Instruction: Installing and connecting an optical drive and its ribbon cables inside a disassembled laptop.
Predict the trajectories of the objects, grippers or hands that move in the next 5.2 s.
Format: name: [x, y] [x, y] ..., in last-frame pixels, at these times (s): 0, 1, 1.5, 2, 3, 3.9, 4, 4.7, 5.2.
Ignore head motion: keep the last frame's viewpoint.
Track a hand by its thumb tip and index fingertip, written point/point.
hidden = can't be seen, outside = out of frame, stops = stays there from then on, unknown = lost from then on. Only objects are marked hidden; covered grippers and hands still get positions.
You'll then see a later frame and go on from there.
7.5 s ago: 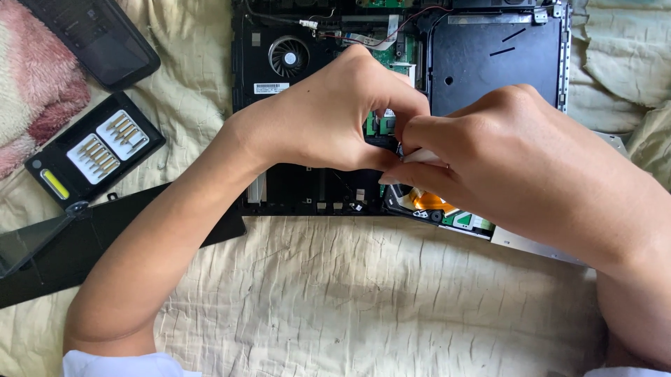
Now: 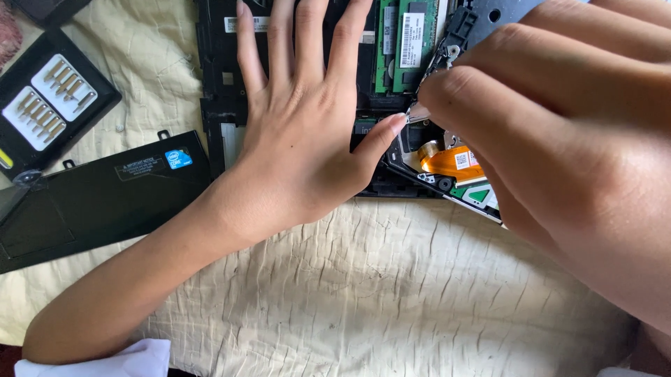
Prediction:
white precision screwdriver: [417, 112] [455, 116] [610, 8] hidden hidden [441, 135] [433, 138] hidden hidden
left hand: [414, 109]/outside [400, 114]/outside [406, 124]/outside [416, 121]/outside [415, 125]/outside [411, 127]/outside [418, 129]/outside [409, 120]/outside [408, 125]/[361, 2]
right hand: [587, 79]/[613, 72] [492, 119]/[508, 115] [596, 16]/outside [427, 108]/[443, 120] [439, 123]/[459, 135] [437, 132]/[453, 142] [444, 137]/[454, 150] [440, 132]/[436, 161] [451, 122]/[440, 153]

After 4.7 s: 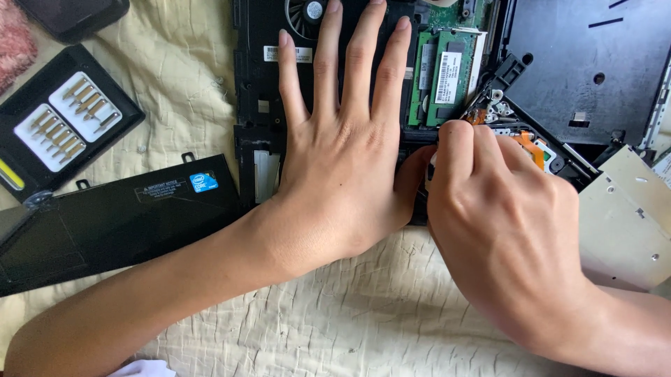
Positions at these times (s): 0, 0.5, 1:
left hand: [438, 141]/[401, 21] [436, 146]/[401, 25] [427, 149]/[407, 25]
right hand: [465, 154]/[463, 182] [478, 144]/[468, 175] [470, 125]/[484, 165]

